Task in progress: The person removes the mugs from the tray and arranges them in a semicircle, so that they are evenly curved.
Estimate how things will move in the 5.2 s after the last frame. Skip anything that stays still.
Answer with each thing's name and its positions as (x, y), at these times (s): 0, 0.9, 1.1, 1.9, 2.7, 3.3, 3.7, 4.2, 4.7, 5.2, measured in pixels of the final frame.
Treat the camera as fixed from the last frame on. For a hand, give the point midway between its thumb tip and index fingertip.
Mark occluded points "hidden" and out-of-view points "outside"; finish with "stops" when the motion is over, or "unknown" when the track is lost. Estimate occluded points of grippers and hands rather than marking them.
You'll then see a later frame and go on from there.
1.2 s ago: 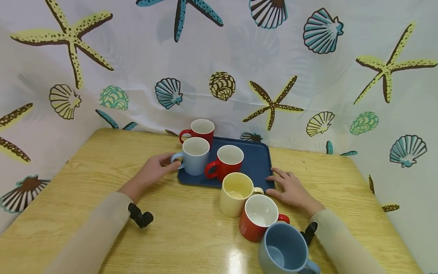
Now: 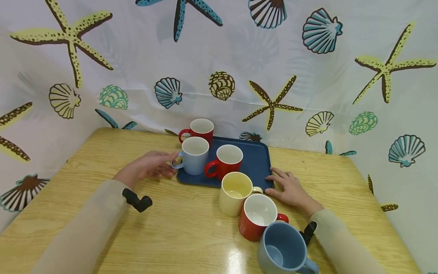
light blue mug with white interior: (195, 155) (194, 158) (193, 160) (192, 165) (182, 172) (193, 185) (200, 192) (203, 192) stops
left hand: (170, 157) (170, 160) (169, 160) (167, 167) (161, 183) (167, 195) (172, 198) (176, 199) (179, 198) (176, 195)

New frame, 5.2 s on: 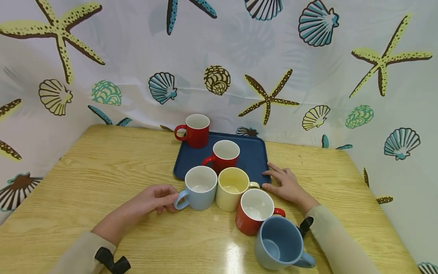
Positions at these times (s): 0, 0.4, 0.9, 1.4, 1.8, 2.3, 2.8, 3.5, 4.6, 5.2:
small red mug: (225, 156) (225, 156) (225, 156) (225, 156) (225, 156) (225, 156) (225, 156) (226, 156) (215, 152) (198, 151)
left hand: (172, 191) (173, 195) (171, 184) (172, 180) (180, 156) (193, 154) (201, 156) (203, 158) (190, 152) (174, 153)

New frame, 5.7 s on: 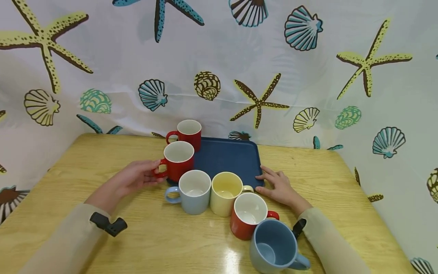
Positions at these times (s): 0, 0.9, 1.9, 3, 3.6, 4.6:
small red mug: (179, 161) (161, 170) (146, 203) (168, 211) stops
left hand: (155, 163) (137, 171) (116, 202) (137, 205) (139, 203) (153, 173)

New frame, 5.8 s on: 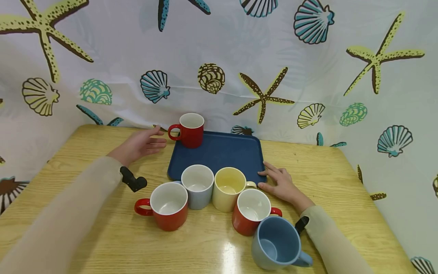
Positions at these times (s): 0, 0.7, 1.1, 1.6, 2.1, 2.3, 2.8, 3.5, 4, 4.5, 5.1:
large red mug: (192, 130) (192, 130) (191, 130) (191, 131) (191, 131) (191, 131) (189, 135) (174, 133) (170, 136) (157, 140) (149, 147)
left hand: (156, 131) (167, 127) (168, 128) (169, 130) (169, 130) (170, 130) (168, 134) (160, 138) (153, 142) (140, 148) (130, 158)

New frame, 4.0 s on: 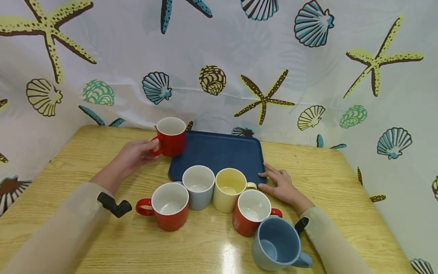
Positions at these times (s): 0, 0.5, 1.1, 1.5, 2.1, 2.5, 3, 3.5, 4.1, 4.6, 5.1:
large red mug: (171, 137) (159, 141) (151, 147) (144, 154) (132, 167) (117, 179) (107, 193) (103, 208) (119, 230) (131, 232) (135, 229)
left hand: (155, 142) (142, 148) (132, 158) (123, 166) (109, 181) (95, 193) (83, 206) (84, 219) (91, 233) (102, 233) (105, 230)

